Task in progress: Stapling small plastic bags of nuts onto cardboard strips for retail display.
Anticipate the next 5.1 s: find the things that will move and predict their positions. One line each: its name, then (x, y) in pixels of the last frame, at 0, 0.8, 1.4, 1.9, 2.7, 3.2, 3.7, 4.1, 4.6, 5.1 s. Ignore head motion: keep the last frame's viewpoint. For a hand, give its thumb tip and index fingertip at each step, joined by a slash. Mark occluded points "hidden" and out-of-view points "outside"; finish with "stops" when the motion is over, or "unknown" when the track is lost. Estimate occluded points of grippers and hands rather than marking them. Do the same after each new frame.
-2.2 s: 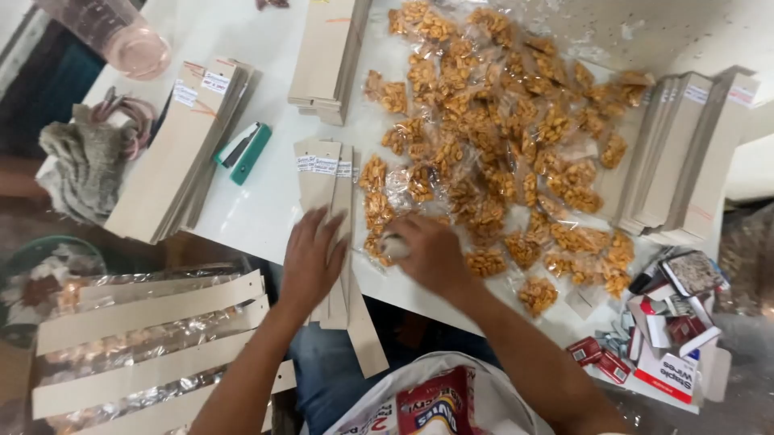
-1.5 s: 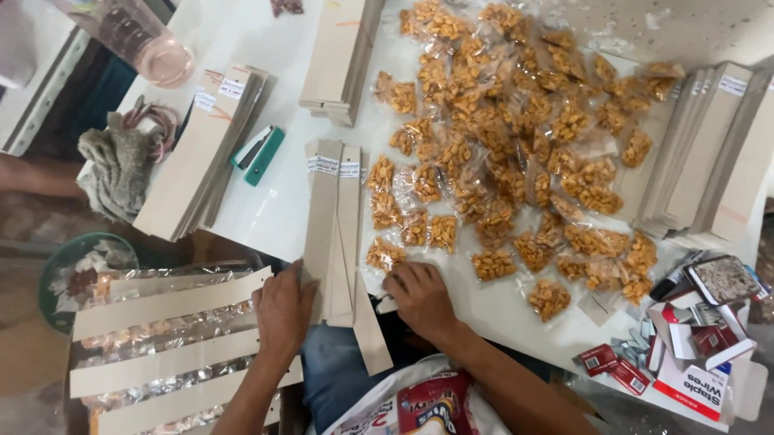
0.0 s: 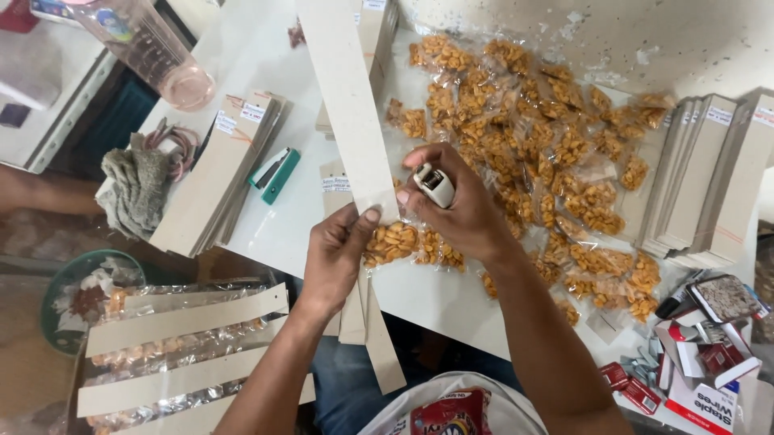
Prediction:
white stapler: (434, 185) (405, 219) (435, 220) (415, 186) (419, 270) (395, 223) (387, 214) (416, 187) (386, 215) (390, 213)
labelled cardboard strip: (351, 115) (343, 144) (332, 153) (353, 149) (315, 191) (355, 158) (383, 189) (319, 181) (342, 177) (368, 180)
small bag of nuts: (391, 242) (356, 269) (376, 255) hidden hidden hidden hidden hidden hidden hidden
small bag of nuts: hidden (388, 236) (429, 241) (382, 252) (359, 263) hidden hidden hidden hidden hidden
small bag of nuts: hidden hidden (427, 263) (427, 263) (440, 250) (379, 268) (384, 269) (368, 269) hidden hidden
small bag of nuts: hidden (390, 195) (390, 195) (390, 195) (390, 195) (390, 195) (394, 195) (396, 196) (377, 269) (387, 278)
left hand: (382, 204)/(396, 221) (339, 259)/(343, 253) (359, 236)/(373, 231) (366, 228)/(373, 253) (342, 246)/(346, 236) (365, 238)/(387, 247) (382, 249)/(389, 263) (356, 234)/(343, 232) (360, 235)/(369, 238) (380, 257)/(389, 264)
right hand: (403, 197)/(406, 161) (382, 218)/(403, 215) (407, 228)/(413, 216) (389, 190)/(398, 187) (434, 263)/(433, 261) (376, 240)/(386, 214) (395, 172)/(381, 178) (405, 197)/(417, 188) (372, 225)/(379, 209) (384, 184)/(369, 208)

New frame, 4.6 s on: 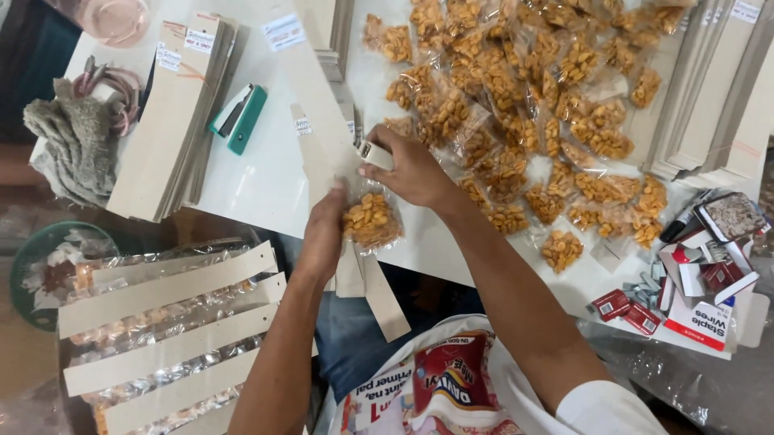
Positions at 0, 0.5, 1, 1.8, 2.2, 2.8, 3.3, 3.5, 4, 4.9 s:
white stapler: (375, 155) (379, 151) (462, 143) (378, 161) (394, 157) (492, 189) (434, 148) (427, 148) (426, 147) (422, 136)
labelled cardboard strip: (319, 111) (350, 113) (326, 128) (348, 120) (323, 129) (438, 145) (384, 134) (386, 136) (382, 134) (368, 124)
small bag of nuts: (370, 216) (382, 226) (375, 212) hidden hidden hidden hidden hidden hidden hidden
small bag of nuts: hidden hidden hidden (384, 226) (384, 236) (443, 265) (413, 243) (411, 244) (411, 243) (418, 240)
strip of staples: hidden hidden hidden hidden hidden hidden hidden (639, 268) (662, 256) (434, 184)
left hand: (348, 179)/(358, 183) (372, 203)/(383, 210) (351, 183)/(339, 181) (367, 199)/(381, 207) (348, 203)/(357, 218) (433, 241)/(439, 246) (396, 217)/(400, 225) (395, 215)/(398, 220) (395, 215)/(402, 216) (394, 214)/(402, 229)
right hand: (360, 168)/(366, 149) (370, 116)/(355, 148) (437, 149)/(446, 146) (377, 114)/(359, 135) (383, 185)/(422, 112) (612, 223)/(591, 212) (645, 277)/(650, 267) (632, 269)/(639, 266) (653, 268)/(657, 252) (434, 193)/(434, 184)

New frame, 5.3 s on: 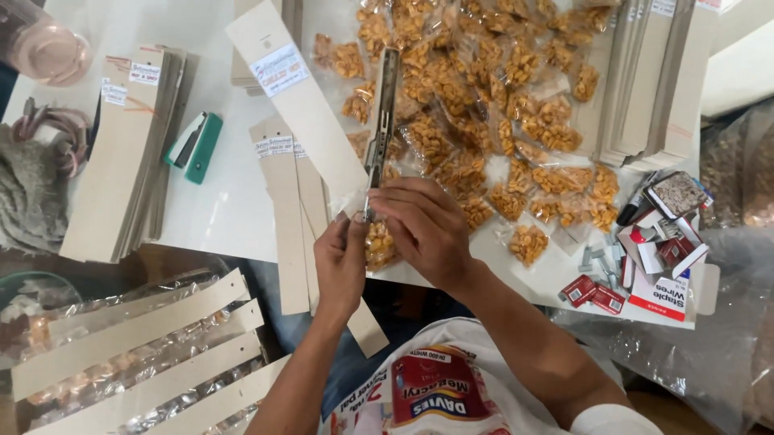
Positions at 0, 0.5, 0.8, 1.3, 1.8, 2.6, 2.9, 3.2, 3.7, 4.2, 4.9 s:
white stapler: (381, 133) (378, 137) (340, 173) (362, 148) (377, 232) (373, 171) (340, 159) (334, 132) (368, 157) (324, 149) (320, 148)
labelled cardboard strip: (318, 130) (316, 136) (291, 144) (303, 137) (267, 155) (289, 160) (291, 157) (301, 157) (263, 165) (285, 163) (303, 165)
small bag of nuts: (380, 244) (372, 247) (351, 235) (353, 226) (326, 223) (330, 224) hidden hidden hidden hidden hidden
small bag of nuts: hidden (391, 183) (391, 183) (391, 183) (391, 183) (377, 193) (328, 219) (335, 221) (312, 216) hidden hidden
small bag of nuts: hidden hidden hidden hidden (362, 149) (362, 149) (362, 144) (362, 139) (362, 131) (313, 207) (333, 221)
left hand: (361, 211)/(369, 240) (347, 223)/(361, 223) (318, 210)/(326, 227) (329, 207)/(342, 215) (294, 208)/(290, 192) (303, 196)/(297, 190) (304, 194)/(324, 195) (308, 201)/(330, 221) (281, 199)/(269, 195) (275, 191)/(314, 195) (317, 206)/(330, 198)
right hand: (378, 209)/(366, 202) (391, 81)/(400, 45) (362, 162)/(338, 165) (345, 117)/(337, 139) (388, 229)/(381, 210) (353, 180)/(358, 175) (324, 172)/(333, 160) (316, 116)/(303, 151) (383, 163)/(380, 148) (307, 165)/(317, 160) (306, 109)/(321, 152)

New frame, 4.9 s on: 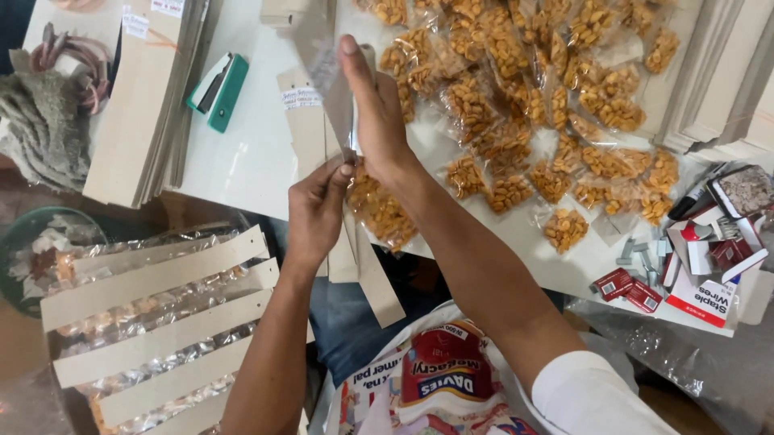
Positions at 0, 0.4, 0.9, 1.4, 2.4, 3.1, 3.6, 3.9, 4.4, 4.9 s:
white stapler: (360, 103) (428, 207) (432, 206) (363, 129) (383, 73) (463, 48) (373, 74) (361, 49) (377, 41) (348, 75)
labelled cardboard strip: (337, 121) (286, 121) (288, 124) (274, 125) (341, 103) (341, 124) (353, 128) (359, 141) (344, 154) (354, 152)
small bag of nuts: (365, 187) (316, 155) (314, 153) (312, 162) hidden hidden hidden hidden hidden hidden
small bag of nuts: hidden (394, 100) (394, 100) (392, 91) (367, 145) (362, 148) hidden hidden hidden hidden
small bag of nuts: hidden hidden hidden hidden hidden hidden (363, 136) (367, 147) (333, 145) hidden
left hand: (349, 169)/(362, 161) (284, 146)/(277, 128) (289, 135)/(285, 125) (284, 148)/(273, 135) (341, 124)/(362, 134) (330, 123)/(318, 114) (339, 114)/(361, 118) (354, 124)/(378, 135) (307, 130)/(303, 122) (314, 103)/(341, 111)
right hand: (349, 54)/(360, 107) (410, 172)/(401, 195) (404, 229)/(401, 206) (357, 144)/(370, 112) (359, 79)/(380, 49) (453, 57)/(474, 35) (357, 87)/(371, 89) (339, 18)/(330, 55) (377, 53)/(381, 28) (339, 104)/(347, 96)

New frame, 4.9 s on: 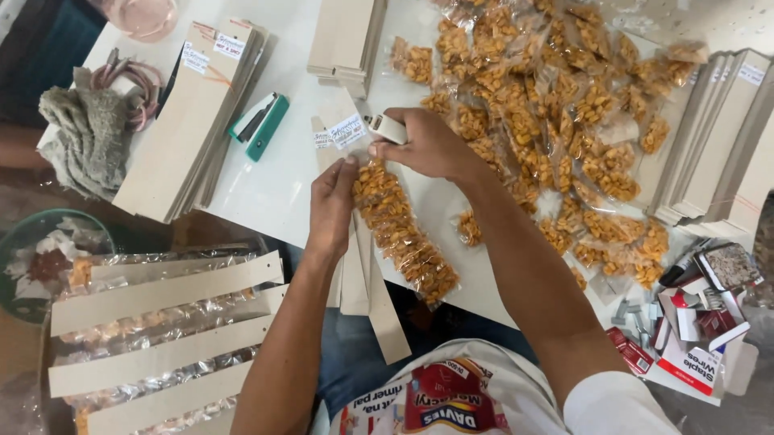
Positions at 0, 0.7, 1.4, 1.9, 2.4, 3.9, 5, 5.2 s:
white stapler: (387, 128) (423, 145) (423, 222) (424, 192) hidden (508, 62) (469, 262) (438, 253)
labelled cardboard strip: (379, 193) (409, 206) outside outside (190, 394) stops
labelled cardboard strip: hidden hidden (342, 215) (342, 215) (342, 215) (342, 175) (295, 156) (301, 136)
left hand: (359, 151)/(378, 159) (388, 200)/(399, 191) outside outside/(216, 420) (320, 327)/(312, 306) (389, 212)/(370, 175) (315, 257)/(303, 242) (324, 243)/(313, 219)
right hand: (376, 151)/(383, 145) (450, 94)/(411, 112) (406, 209)/(407, 224) (411, 190)/(414, 193) (530, 97)/(536, 75) (486, 69)/(497, 57) (463, 256)/(456, 244) (449, 238)/(434, 236)

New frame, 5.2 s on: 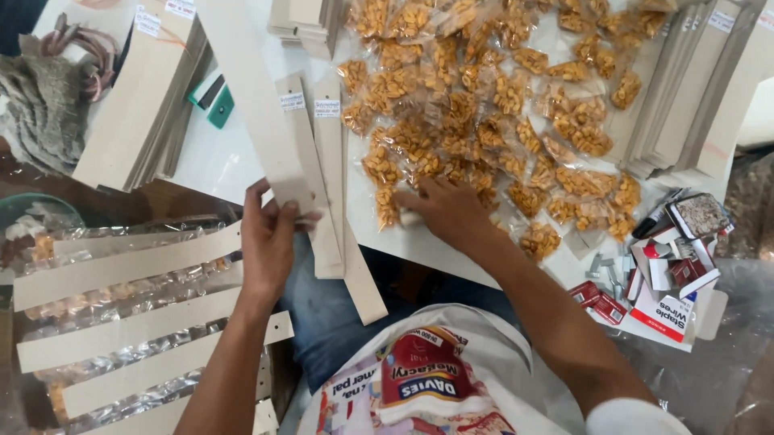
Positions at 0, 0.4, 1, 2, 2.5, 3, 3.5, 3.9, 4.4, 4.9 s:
white stapler: (411, 216) (416, 227) (429, 204) (424, 102) (399, 123) (419, 124) (414, 80) (423, 99) (399, 117) (387, 95)
labelled cardboard strip: (260, 97) (269, 85) (294, 71) (340, 44) (373, 60) (329, 48) (345, 41) (361, 50) (347, 53) (338, 39)
small bag of nuts: (387, 207) (387, 207) (393, 229) (381, 169) (382, 183) (373, 172) hidden hidden hidden hidden
small bag of nuts: hidden hidden hidden hidden hidden (403, 146) (385, 161) (385, 177) hidden hidden
left hand: (289, 205)/(277, 181) (311, 171)/(314, 155) (334, 159)/(341, 156) (371, 140)/(383, 142) (365, 168)/(359, 145) (352, 144)/(368, 144) (364, 140)/(367, 167) (367, 163)/(374, 172) (342, 129)/(360, 136) (362, 152)/(377, 156)
right hand: (421, 200)/(407, 199) (421, 209)/(418, 211) (404, 224)/(401, 210) (388, 107)/(393, 101) (394, 94)/(401, 76) (392, 137)/(400, 127) (407, 54)/(395, 95) (404, 95)/(412, 92) (381, 130)/(393, 119) (402, 46)/(363, 69)

